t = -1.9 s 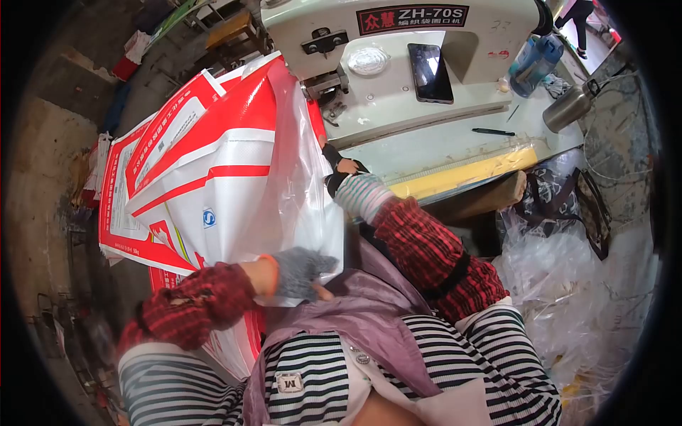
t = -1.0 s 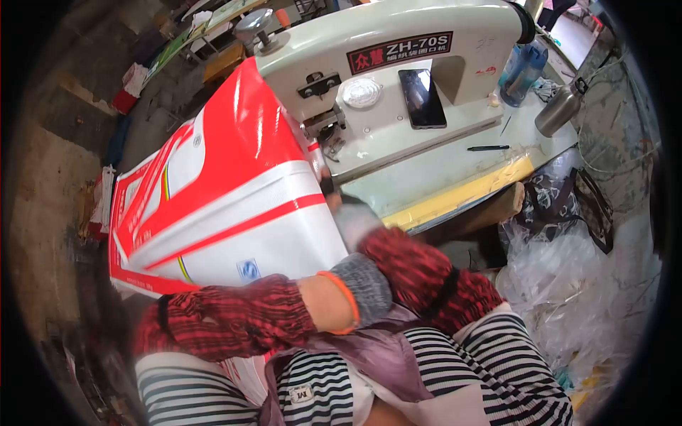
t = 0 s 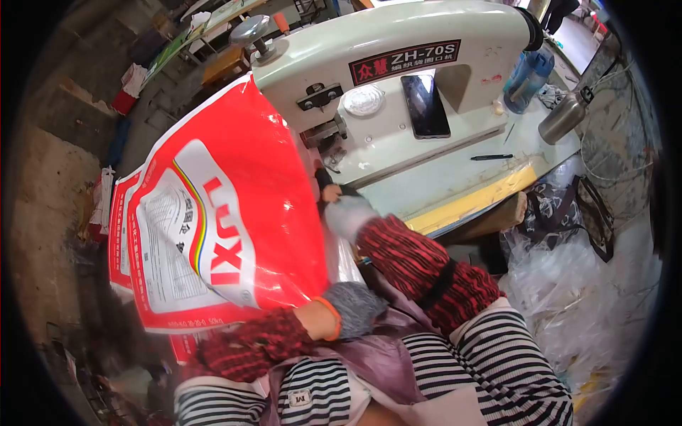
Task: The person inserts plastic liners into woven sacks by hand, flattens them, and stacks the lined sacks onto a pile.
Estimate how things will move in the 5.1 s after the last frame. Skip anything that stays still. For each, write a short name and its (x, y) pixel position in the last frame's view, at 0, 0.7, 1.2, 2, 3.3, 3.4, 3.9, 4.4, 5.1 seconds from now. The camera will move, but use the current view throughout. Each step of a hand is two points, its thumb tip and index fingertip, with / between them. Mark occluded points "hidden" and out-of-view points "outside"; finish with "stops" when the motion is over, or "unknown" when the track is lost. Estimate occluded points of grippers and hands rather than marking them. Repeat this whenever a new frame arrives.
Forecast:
red and white woven sack with plastic liner: (222, 218) (219, 220) (216, 233) (226, 238) (175, 184) (164, 200) (139, 236) (169, 275) (187, 333)
left hand: (372, 314)/(374, 307) (353, 304)/(355, 301) (298, 281)/(293, 265) (358, 280)/(363, 267) (305, 188)/(298, 181) (311, 207)/(306, 195) (64, 272)/(58, 267) (133, 342)/(129, 342) (249, 416)/(251, 414)
right hand: (336, 215)/(339, 218) (324, 191)/(321, 168) (351, 291)/(340, 281) (371, 281)/(361, 264) (285, 168)/(282, 154) (270, 167)/(262, 150) (346, 174)/(326, 156) (298, 352)/(293, 340) (240, 305)/(243, 296)

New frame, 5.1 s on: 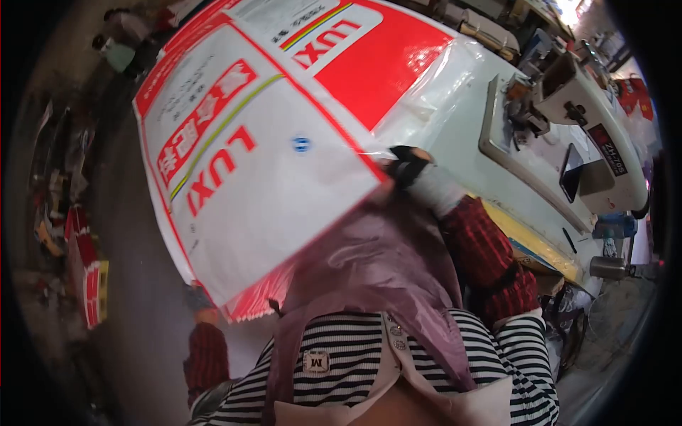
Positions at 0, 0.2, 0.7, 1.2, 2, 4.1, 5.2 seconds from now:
red and white woven sack with plastic liner: (229, 144) (193, 191) (199, 178) (470, 278) stops
red and white woven sack with plastic liner: (330, 43) (330, 43) (330, 43) (330, 43) (378, 26) (391, 64) (306, 69)
left hand: (199, 280)/(200, 278) (195, 311)/(196, 313) (235, 291)/(234, 295) (270, 138)/(261, 125) (421, 93)/(416, 97) (313, 128)/(303, 126) (366, 218)/(367, 183)
right hand: (390, 164)/(391, 157) (291, 174)/(301, 178) (342, 175)/(346, 176) (366, 189)/(365, 188) (447, 93)/(443, 97) (472, 128)/(471, 125) (447, 91)/(439, 79)

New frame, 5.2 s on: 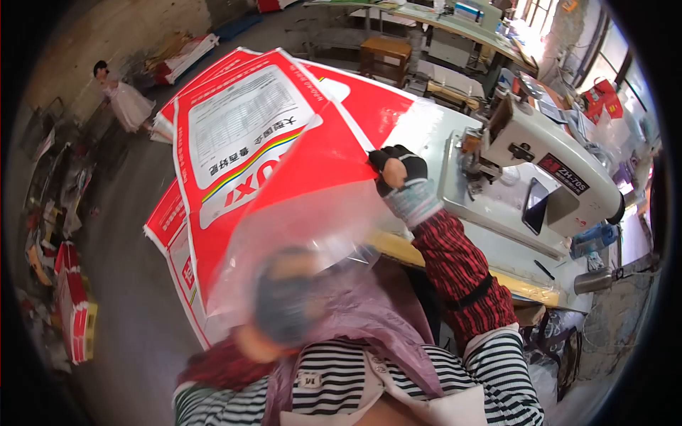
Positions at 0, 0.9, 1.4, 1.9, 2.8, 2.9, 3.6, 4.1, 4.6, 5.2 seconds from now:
red and white woven sack with plastic liner: (261, 170) (241, 182) (354, 147) (380, 178) (390, 173) (402, 172) (424, 161) (406, 154) (413, 148) (417, 157)
left hand: (313, 273)/(311, 248) (129, 215)/(136, 217) (460, 99)/(462, 98) (453, 158)/(453, 160) (431, 229)/(429, 221) (448, 296)/(451, 276) (445, 331)/(449, 324) (425, 278)/(427, 268) (444, 280)/(437, 277) (449, 315)/(444, 311)
right hand: (383, 166)/(377, 156) (400, 239)/(389, 229) (424, 296)/(420, 282) (431, 316)/(429, 320) (459, 221)/(454, 214) (449, 229)/(445, 222) (447, 252)/(447, 250) (453, 229)/(454, 225) (464, 224)/(468, 205) (457, 220)/(457, 222)

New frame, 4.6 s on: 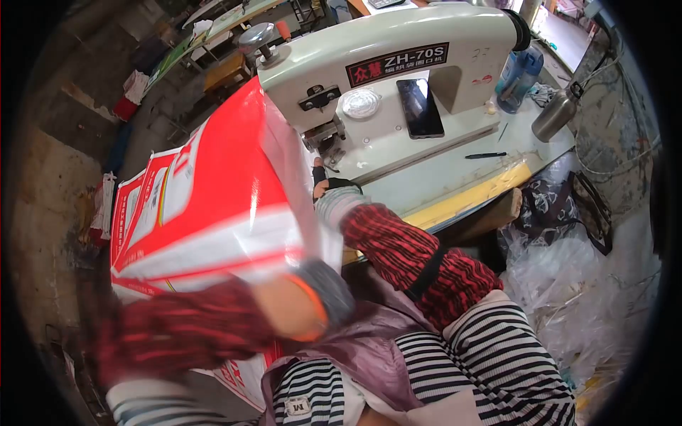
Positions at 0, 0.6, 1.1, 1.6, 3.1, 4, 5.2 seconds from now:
red and white woven sack with plastic liner: (224, 202) (237, 201) (291, 185) (265, 207) (250, 231) (179, 144) (96, 243)
left hand: (321, 303)/(316, 302) (377, 309)/(375, 304) (272, 235)/(275, 224) (300, 240)/(305, 249) (355, 249)/(344, 239) (301, 192)/(295, 188) (90, 270)/(84, 266)
right hand: (345, 202)/(335, 181) (332, 207)/(336, 205) (324, 240)/(328, 236) (337, 226)/(334, 218) (357, 253)/(341, 232) (305, 190)/(313, 208) (317, 254)/(305, 240)

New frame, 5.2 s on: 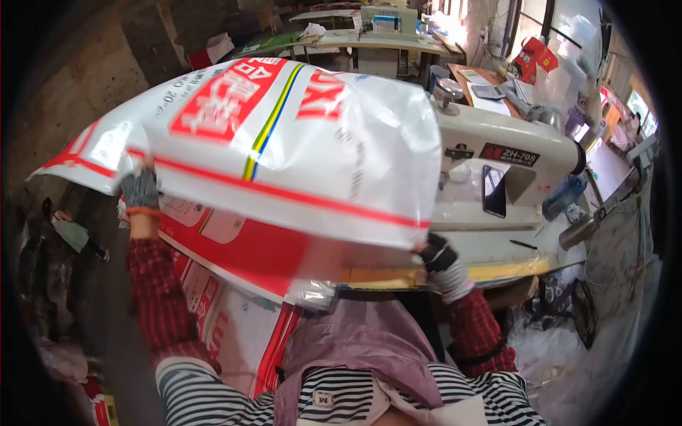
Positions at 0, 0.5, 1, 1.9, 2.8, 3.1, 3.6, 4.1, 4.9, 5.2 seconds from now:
red and white woven sack with plastic liner: (266, 133) (233, 261) (174, 315) (197, 314) (253, 237) stops
red and white woven sack with plastic liner: (229, 240) (229, 240) (229, 240) (229, 240) (241, 188) (239, 184) (247, 214) (241, 223) (227, 232) (238, 242)
left hand: (147, 164)/(141, 155) (160, 317)/(168, 314) (215, 418)/(215, 421) (217, 379)/(210, 379) (327, 202)/(323, 205) (277, 185)/(277, 194) (257, 282)/(245, 285) (193, 262)/(195, 271) (269, 327)/(254, 305) (191, 299)/(174, 287)
right hand: (415, 262)/(415, 247) (375, 235)/(379, 228) (290, 304)/(288, 304) (291, 299)/(288, 300) (339, 201)/(341, 207) (352, 213)/(354, 220) (332, 261)/(336, 254) (363, 206)/(362, 197) (320, 210)/(310, 201) (369, 268)/(359, 259)

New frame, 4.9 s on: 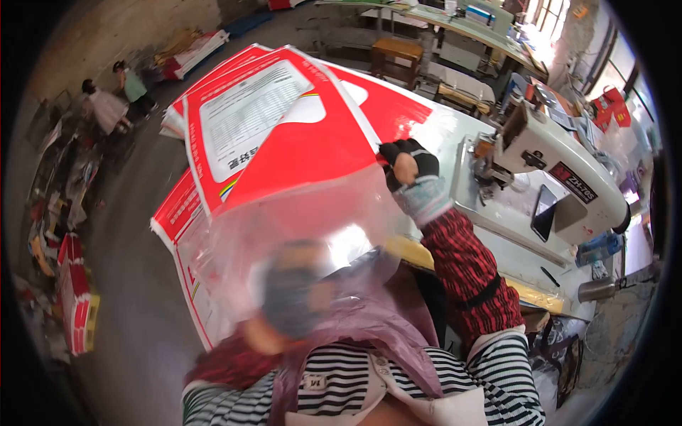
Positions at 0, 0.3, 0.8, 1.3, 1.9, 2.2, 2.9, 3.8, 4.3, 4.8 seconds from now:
red and white woven sack with plastic liner: (277, 160) (267, 179) (236, 187) (349, 138) (402, 171) (415, 163) (446, 174) (447, 150) (449, 157) (439, 157)
left hand: (304, 266)/(298, 237) (222, 215)/(207, 198) (137, 240)/(152, 246) (419, 65)/(419, 45) (467, 169)/(461, 157) (465, 169)/(460, 161) (459, 274)/(460, 263) (441, 281)/(441, 277) (438, 291)/(433, 288) (453, 285)/(447, 281)
right hand: (397, 161)/(389, 149) (421, 238)/(415, 224) (410, 240)/(402, 229) (417, 300)/(414, 278) (431, 321)/(436, 321) (439, 323)/(442, 328) (454, 254)/(452, 252) (465, 231)/(464, 226) (459, 238)/(460, 229) (453, 214)/(454, 208)

